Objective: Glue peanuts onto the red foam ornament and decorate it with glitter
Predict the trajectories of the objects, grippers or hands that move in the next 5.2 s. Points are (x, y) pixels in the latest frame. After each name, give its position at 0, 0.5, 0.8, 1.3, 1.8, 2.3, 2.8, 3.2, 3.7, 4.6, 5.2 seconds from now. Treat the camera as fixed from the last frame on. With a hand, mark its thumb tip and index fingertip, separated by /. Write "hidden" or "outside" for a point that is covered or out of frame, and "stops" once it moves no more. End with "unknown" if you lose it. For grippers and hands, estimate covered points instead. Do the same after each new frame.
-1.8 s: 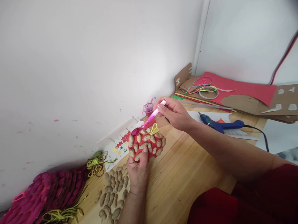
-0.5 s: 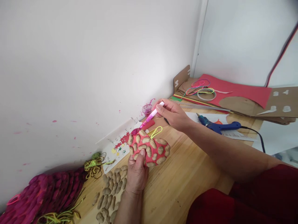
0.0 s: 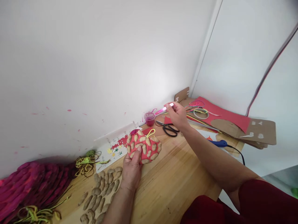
pink and white glitter pen: (163, 110) (150, 113) (149, 114) (152, 110) (154, 124) (152, 129) (152, 130) (152, 131) (151, 133) stops
left hand: (142, 146)/(141, 141) (141, 146)/(142, 142) (142, 146)/(142, 141) (141, 146)/(142, 142) (143, 147)/(142, 145) (146, 149)/(145, 148) (146, 149)/(145, 147) (147, 150)/(145, 147) (147, 151)/(146, 149) (145, 150)/(144, 147) (145, 150)/(144, 148)
right hand: (166, 104)/(164, 107) (148, 111)/(150, 113) (147, 112)/(149, 113) (151, 106)/(152, 109) (156, 119)/(154, 122) (152, 127)/(151, 129) (151, 129)/(151, 132) (150, 130)/(150, 133) (149, 133)/(149, 135) stops

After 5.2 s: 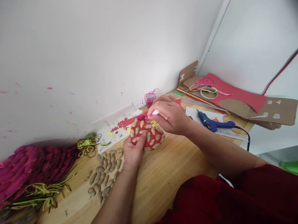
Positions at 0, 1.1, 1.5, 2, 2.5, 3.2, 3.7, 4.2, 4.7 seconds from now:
pink and white glitter pen: (152, 115) (152, 116) (151, 117) (152, 116) (153, 113) (151, 116) (151, 117) (155, 112) (158, 107)
right hand: (151, 115)/(151, 116) (149, 118)/(150, 118) (148, 119)/(149, 119) (149, 118)/(150, 118) (152, 113)/(151, 116) (149, 118)/(150, 119) (149, 119)/(149, 119) (153, 110)/(153, 113) (158, 103)/(156, 107)

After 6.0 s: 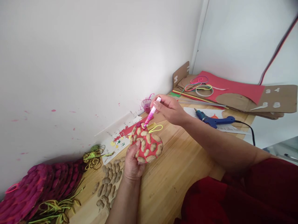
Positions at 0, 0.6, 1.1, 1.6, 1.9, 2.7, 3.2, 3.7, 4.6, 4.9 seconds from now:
red foam ornament with peanuts: (146, 143) (146, 142) (144, 139) (131, 133) (142, 133) (146, 139) (140, 137) (140, 138) (148, 139) (148, 140)
pink and white glitter pen: (153, 111) (152, 113) (153, 106) (155, 108) (158, 102) (147, 99) (146, 99) (147, 98) (153, 114) (153, 116)
left hand: (140, 141)/(140, 140) (140, 140)/(141, 143) (138, 137)/(140, 142) (133, 136)/(137, 132) (144, 140)/(144, 135) (149, 140)/(142, 138) (144, 139)/(140, 139) (143, 139)/(141, 139) (150, 140)/(143, 134) (149, 140)/(144, 135)
right hand: (153, 101)/(153, 108) (153, 102)/(154, 109) (156, 95)/(157, 103) (156, 94)/(156, 103) (162, 88)/(161, 97) (144, 96)/(147, 98) (142, 97)/(145, 98) (145, 95)/(148, 98) (156, 105)/(154, 110) (154, 109)/(153, 113)

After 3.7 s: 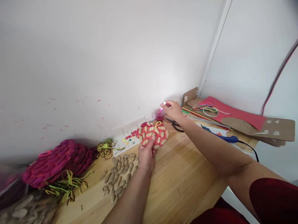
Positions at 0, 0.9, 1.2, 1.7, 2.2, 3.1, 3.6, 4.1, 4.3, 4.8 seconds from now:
red foam ornament with peanuts: (153, 136) (159, 139) stops
pink and white glitter pen: (162, 108) (169, 116) (169, 117) (169, 117) (167, 119) stops
right hand: (161, 104)/(162, 108) (173, 109)/(170, 114) (171, 112)/(169, 116) (171, 112)/(169, 116) (168, 115)/(166, 119) (167, 117)/(166, 120) (167, 117)/(166, 120) (168, 116)/(167, 119) stops

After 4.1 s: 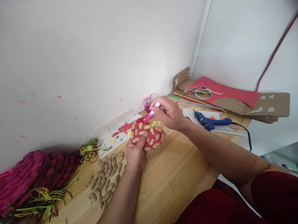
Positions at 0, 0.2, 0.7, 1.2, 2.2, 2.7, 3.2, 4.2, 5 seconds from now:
pink and white glitter pen: (152, 112) (153, 109) (152, 111) (152, 110) (151, 114) (153, 111) (153, 110) (155, 108) (157, 105)
left hand: (149, 133)/(142, 128) (149, 133)/(143, 128) (149, 133)/(142, 127) (148, 132)/(143, 128) (148, 133)/(141, 127) (148, 133)/(142, 129) (149, 133)/(141, 127) (147, 133)/(142, 129) (146, 134)/(142, 134)
right hand: (152, 107)/(151, 110) (153, 104)/(153, 108) (153, 105)/(152, 108) (152, 107)/(151, 110) (149, 114)/(150, 116) (153, 106)/(153, 110) (153, 104)/(153, 108) (155, 100)/(155, 105) (160, 97)/(158, 102)

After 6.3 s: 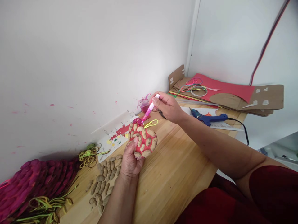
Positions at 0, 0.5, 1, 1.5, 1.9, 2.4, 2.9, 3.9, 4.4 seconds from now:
pink and white glitter pen: (151, 108) (151, 105) (151, 106) (151, 107) (151, 105) (151, 107) (151, 105) (154, 102) (153, 104)
left hand: (138, 137)/(138, 132) (138, 137)/(138, 131) (138, 139)/(137, 136) (139, 138)/(137, 136) (139, 137)/(139, 135) (142, 138)/(140, 136) stops
right hand: (152, 98)/(153, 104) (153, 96)/(153, 102) (154, 97)/(153, 103) (152, 98)/(152, 103) (154, 97)/(152, 102) (152, 97)/(152, 103) (153, 96)/(153, 102) (157, 91)/(155, 100) (156, 93)/(154, 101)

